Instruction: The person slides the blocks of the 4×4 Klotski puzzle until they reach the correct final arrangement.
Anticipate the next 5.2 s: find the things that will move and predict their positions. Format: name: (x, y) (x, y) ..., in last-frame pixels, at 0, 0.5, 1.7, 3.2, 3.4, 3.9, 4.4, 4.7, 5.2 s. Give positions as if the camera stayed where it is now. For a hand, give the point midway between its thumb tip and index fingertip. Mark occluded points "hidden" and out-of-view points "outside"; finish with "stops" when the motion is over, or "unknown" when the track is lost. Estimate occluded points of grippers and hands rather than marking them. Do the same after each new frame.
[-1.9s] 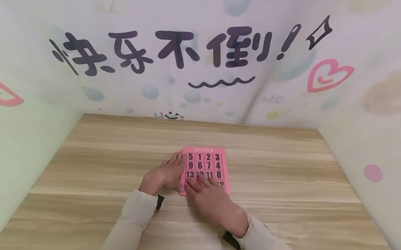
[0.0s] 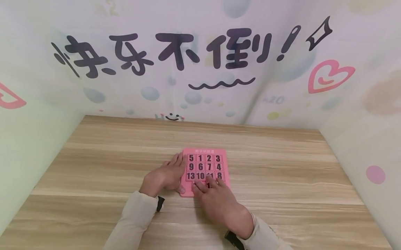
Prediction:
pink number 13 tile: (190, 176) (190, 176) (190, 179) (190, 186) stops
right hand: (196, 193) (198, 193) (191, 187) (194, 181) (192, 179) (192, 179) (192, 181) (192, 181) (190, 185)

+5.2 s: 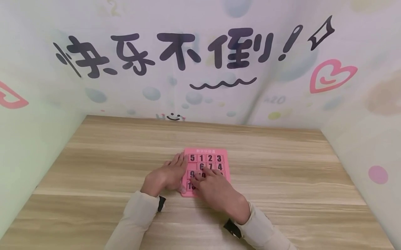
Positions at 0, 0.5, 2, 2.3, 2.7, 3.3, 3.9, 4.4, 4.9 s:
pink number 5 tile: (192, 158) (192, 158) (192, 158) (192, 158) (191, 158) (192, 158) (192, 162) (191, 164) (192, 167)
right hand: (191, 184) (193, 185) (190, 168) (191, 169) (191, 169) (192, 169) (192, 171) (192, 174) (193, 176)

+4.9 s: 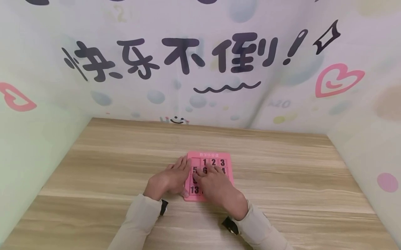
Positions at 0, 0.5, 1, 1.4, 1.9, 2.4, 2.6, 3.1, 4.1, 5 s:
pink number 1 tile: (204, 162) (204, 162) (204, 162) (205, 162) (202, 162) (197, 162) stops
right hand: (196, 179) (196, 180) (203, 171) (202, 172) (198, 171) (194, 170) (192, 170) (192, 170) (210, 167) (205, 171)

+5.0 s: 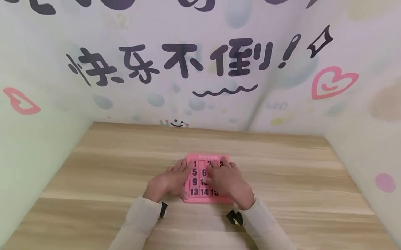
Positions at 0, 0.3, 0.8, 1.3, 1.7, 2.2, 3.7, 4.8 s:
pink number 3 tile: (222, 164) (222, 164) (222, 164) (222, 164) (222, 164) (222, 164) (215, 164) (213, 164)
right hand: (205, 173) (204, 173) (203, 172) (200, 173) (209, 168) (217, 171) (210, 172) (207, 173)

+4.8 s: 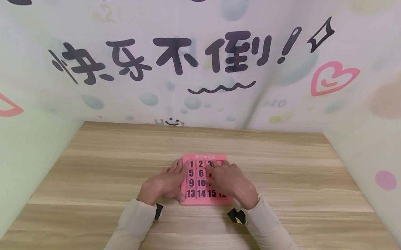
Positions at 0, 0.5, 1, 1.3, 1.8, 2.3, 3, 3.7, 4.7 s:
pink number 4 tile: (220, 173) (220, 173) (220, 172) (220, 172) (219, 169) (219, 168) (219, 164) stops
right hand: (204, 173) (210, 175) (221, 188) (222, 187) (221, 182) (218, 179) (217, 173) (223, 185) (222, 190)

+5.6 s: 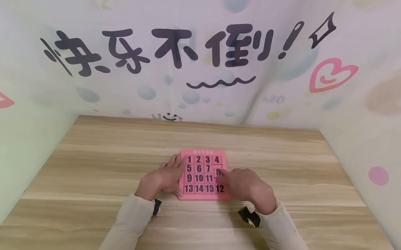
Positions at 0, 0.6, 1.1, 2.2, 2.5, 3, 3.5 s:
right hand: (220, 182) (217, 176) (216, 175) (220, 199) (222, 199) (222, 195) (219, 192)

